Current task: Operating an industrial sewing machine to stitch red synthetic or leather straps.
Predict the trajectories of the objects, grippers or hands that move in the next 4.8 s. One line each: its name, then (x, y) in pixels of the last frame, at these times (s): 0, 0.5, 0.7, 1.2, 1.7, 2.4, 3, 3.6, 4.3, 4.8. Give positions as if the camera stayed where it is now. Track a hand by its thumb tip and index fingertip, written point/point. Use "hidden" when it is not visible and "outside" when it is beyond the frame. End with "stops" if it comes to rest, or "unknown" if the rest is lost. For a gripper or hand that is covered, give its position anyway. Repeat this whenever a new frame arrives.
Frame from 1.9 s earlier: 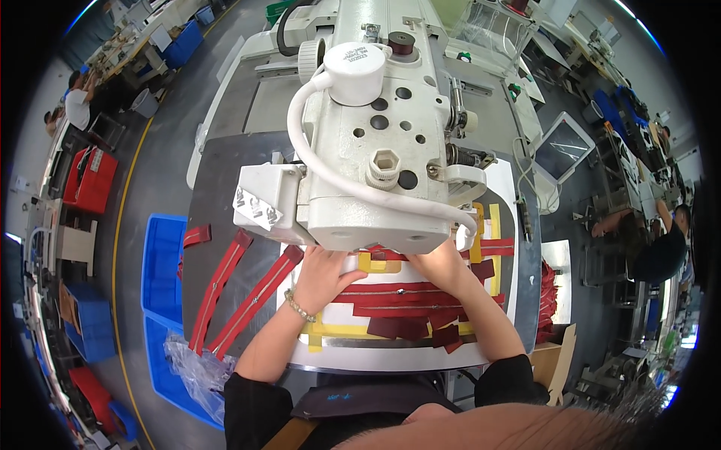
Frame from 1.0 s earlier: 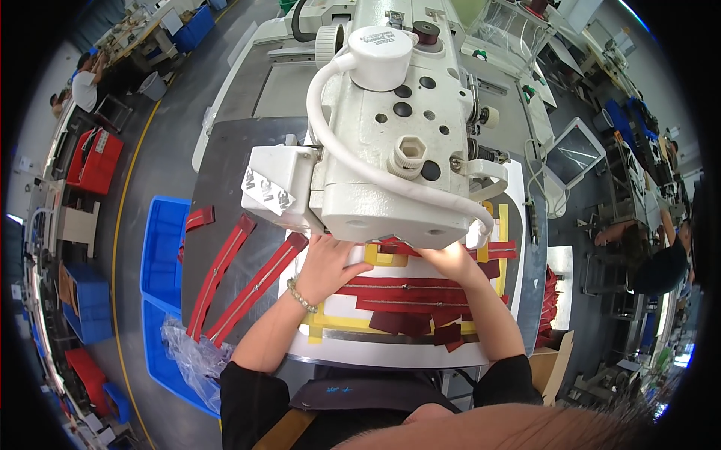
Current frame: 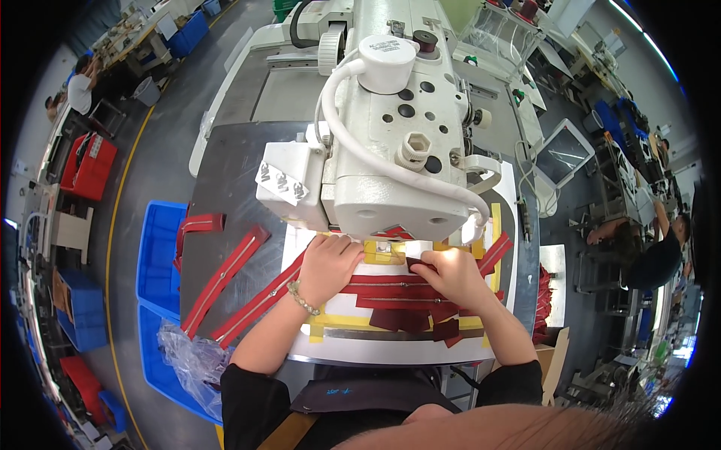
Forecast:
red zipper strip with leather end tab: (467, 272) (439, 312) (384, 331) (313, 342) (266, 282) (237, 278) stops
red zipper strip with leather end tab: (263, 299) (263, 299) (263, 299) (263, 299) (230, 315) (200, 330) (202, 318) stops
red zipper strip with leather end tab: (220, 278) (220, 278) (220, 278) (220, 278) (213, 306) (189, 322) (193, 302) stops
red zipper strip with leather end tab: (199, 223) (199, 223) (199, 223) (199, 223) (199, 223) (187, 239) stops
small dark red leather patch: hidden hidden hidden hidden hidden (413, 318) (413, 318) (446, 329) (410, 298) (394, 279)
left hand: (364, 254)/(360, 249) (356, 250)/(352, 250) (344, 245)/(343, 248) (348, 297)/(356, 290) (284, 261)/(259, 215) (222, 277)/(202, 241) (408, 311)/(425, 290) (436, 332)/(444, 322) (397, 310)/(406, 305) (398, 294)/(396, 290)
right hand: (414, 271)/(423, 269) (438, 324)/(429, 318) (385, 376)/(364, 368) (314, 399)/(286, 361) (334, 395)/(310, 354) (364, 400)/(338, 377) (456, 334)/(473, 318) (459, 338)/(468, 318) (415, 293)/(415, 296) (405, 283)/(409, 281)

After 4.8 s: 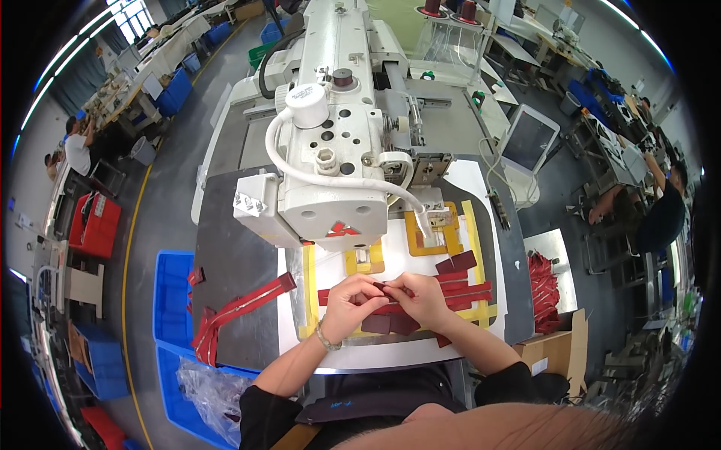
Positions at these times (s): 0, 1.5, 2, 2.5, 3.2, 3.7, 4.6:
small dark red leather patch: (380, 288) (381, 289) (383, 290) (381, 291) (381, 292) (373, 298) (364, 254)
left hand: (383, 299)/(380, 295) (375, 293)/(368, 295) (379, 293)/(367, 299) (380, 293)/(367, 300) (379, 293)/(367, 302) (371, 305)/(363, 307) (357, 275)/(360, 256)
right hand: (388, 288)/(392, 286) (385, 295)/(387, 294) (387, 293)/(390, 295) (387, 293)/(391, 295) (387, 293)/(392, 295) (375, 299)/(382, 301) (366, 250)/(373, 256)

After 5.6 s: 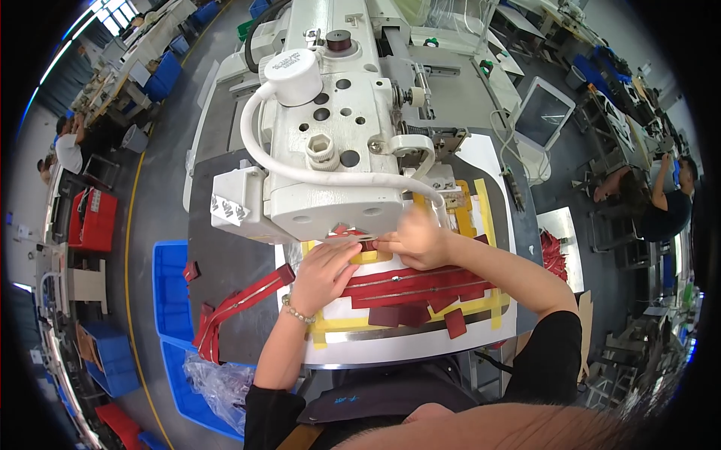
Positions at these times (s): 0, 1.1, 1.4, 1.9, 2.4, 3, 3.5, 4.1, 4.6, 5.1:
plain red zipper strip: (403, 274) (408, 274) (426, 272) (437, 250) (421, 239) (418, 235) (450, 229) (493, 229) stops
left hand: (356, 267)/(359, 247) (342, 291)/(337, 287) (385, 296)/(385, 293) (389, 284)/(396, 273) (413, 299)/(406, 258) (412, 300)/(403, 259) (402, 313)/(408, 298) (402, 309)/(396, 279) (400, 306)/(393, 275) (399, 314)/(396, 293)
right hand: (404, 251)/(379, 247) (490, 264)/(489, 250) (440, 278)/(436, 249) (470, 230)/(472, 235) (458, 222)/(462, 227) (418, 230)/(412, 211) (415, 243)/(398, 235) (433, 255)/(420, 247) (436, 257)/(424, 250) (429, 264)/(418, 248)

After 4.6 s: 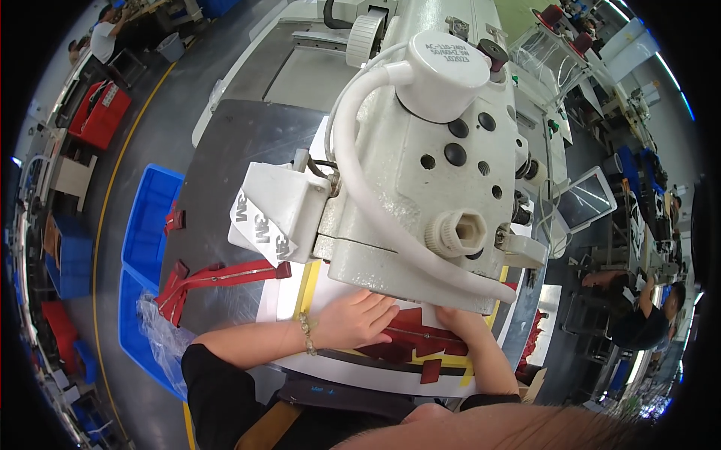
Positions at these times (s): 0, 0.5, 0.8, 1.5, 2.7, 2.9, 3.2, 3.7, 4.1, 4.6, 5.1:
plain red zipper strip: (507, 286) (505, 291) (501, 289) hidden (514, 288) (496, 288) (498, 290) (496, 291) (497, 290) (488, 287) (478, 285)
left hand: (387, 337)/(393, 305) (380, 341)/(385, 318) (390, 337)/(399, 309) (383, 336)/(382, 316) (393, 329)/(410, 305) (389, 327)/(404, 303) (386, 324)/(388, 311) (362, 288)/(360, 283) (356, 289)/(362, 282) (352, 288)/(364, 278) (357, 284)/(372, 275)
right hand: (437, 299)/(430, 288) (429, 304)/(426, 286) (430, 300)/(421, 282) (422, 303)/(411, 281) (420, 302)/(411, 286) (423, 301)/(416, 282) (405, 300)/(403, 283) (402, 295)/(405, 285) (402, 296)/(406, 287) (404, 294)/(402, 282) (405, 292)/(399, 277)

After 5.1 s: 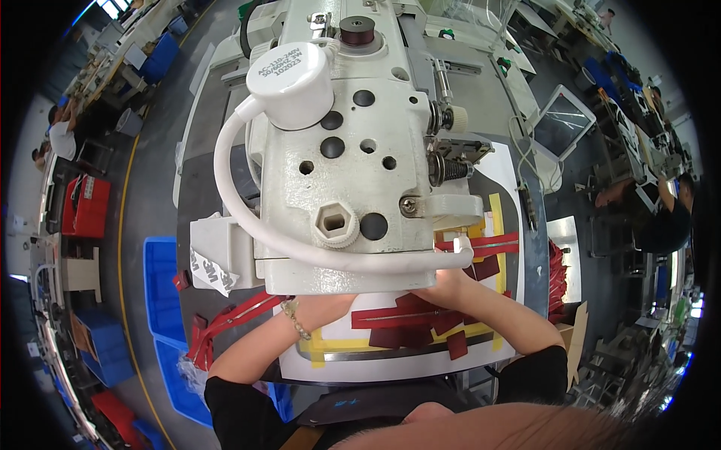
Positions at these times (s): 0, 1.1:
plain red zipper strip: (475, 246) (452, 249)

